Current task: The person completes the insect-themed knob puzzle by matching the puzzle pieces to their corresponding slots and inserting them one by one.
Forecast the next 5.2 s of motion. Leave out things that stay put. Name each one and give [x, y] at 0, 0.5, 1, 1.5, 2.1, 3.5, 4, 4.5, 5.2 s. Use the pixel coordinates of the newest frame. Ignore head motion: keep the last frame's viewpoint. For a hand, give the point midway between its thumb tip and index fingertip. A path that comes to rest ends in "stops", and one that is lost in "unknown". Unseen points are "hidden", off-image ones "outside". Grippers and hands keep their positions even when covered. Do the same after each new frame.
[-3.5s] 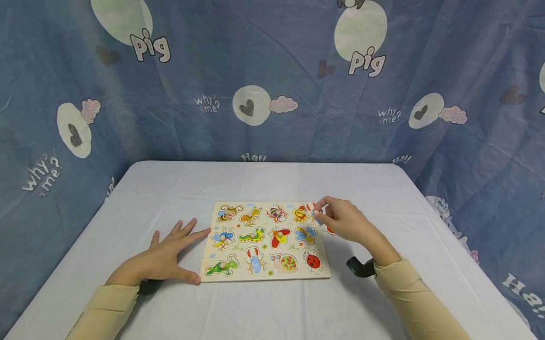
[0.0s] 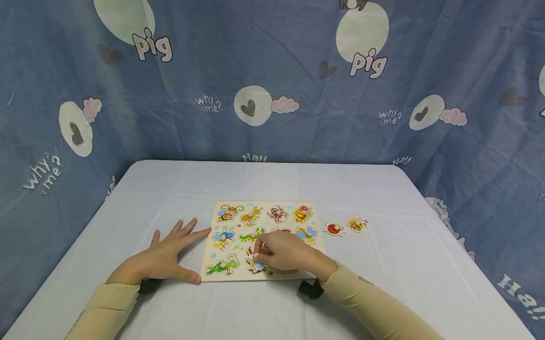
right hand: [248, 257] [247, 260] [247, 261] [254, 254] [278, 239] [349, 218] [350, 224] [350, 225] [356, 224]

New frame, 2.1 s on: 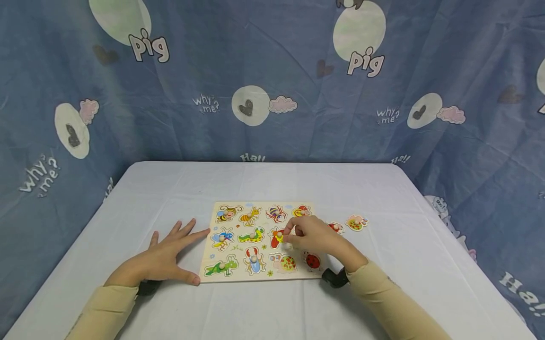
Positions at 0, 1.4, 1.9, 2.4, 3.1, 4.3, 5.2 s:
right hand: [277, 239] [348, 218] [349, 223] [349, 225] [355, 223] stops

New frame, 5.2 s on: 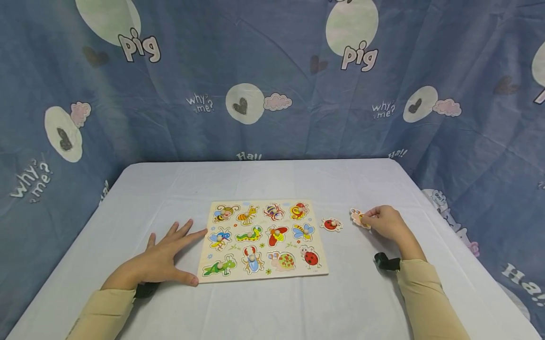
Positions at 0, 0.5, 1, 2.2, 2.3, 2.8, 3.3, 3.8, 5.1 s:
pink and yellow snail puzzle piece: [359, 219] [355, 217] [349, 217] [332, 223] [330, 223] [321, 227] [311, 233] [302, 241] [283, 259]
right hand: [355, 221] [349, 219] [344, 218] [326, 222] [324, 223] [315, 227] [308, 234] [300, 241] [281, 259]

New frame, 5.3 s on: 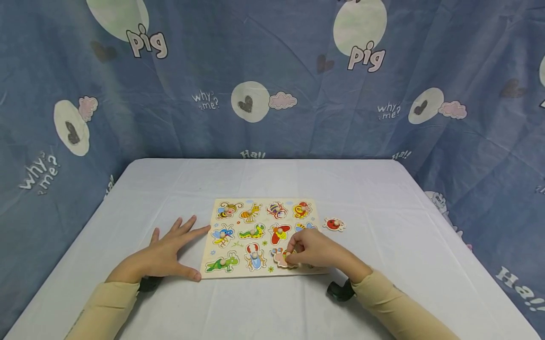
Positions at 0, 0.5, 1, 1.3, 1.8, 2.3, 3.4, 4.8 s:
right hand: [282, 258] [279, 259] [279, 260] [279, 261] [279, 260] [279, 260] [299, 231] [325, 221]

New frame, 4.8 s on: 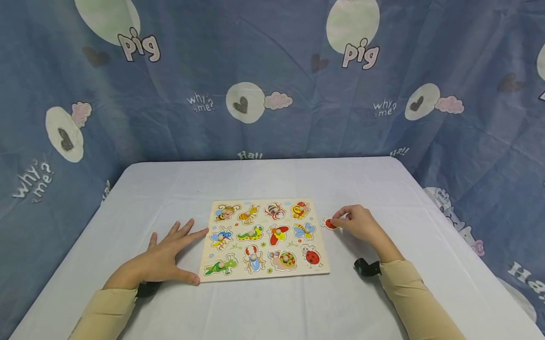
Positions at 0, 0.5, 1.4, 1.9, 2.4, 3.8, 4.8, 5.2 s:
red ladybug puzzle piece: [331, 224] [331, 223] [341, 224] [344, 224] [344, 224] [331, 229] [311, 250] [311, 253]
right hand: [323, 221] [326, 224] [333, 222] [335, 223] [335, 223] [321, 227] [305, 249] [304, 252]

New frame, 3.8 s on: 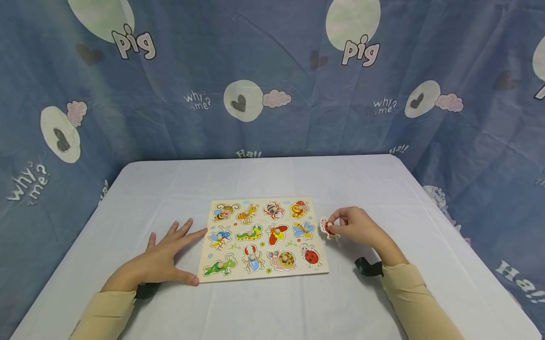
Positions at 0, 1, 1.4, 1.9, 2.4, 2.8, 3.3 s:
red ladybug puzzle piece: [330, 229] [310, 250] [310, 253] [311, 256] [310, 256] [310, 253] [310, 251]
left hand: [197, 254] [198, 254] [198, 254] [198, 254] [198, 254] [198, 253] [195, 243]
right hand: [320, 227] [304, 249] [303, 252] [304, 255] [304, 255] [302, 252] [304, 234]

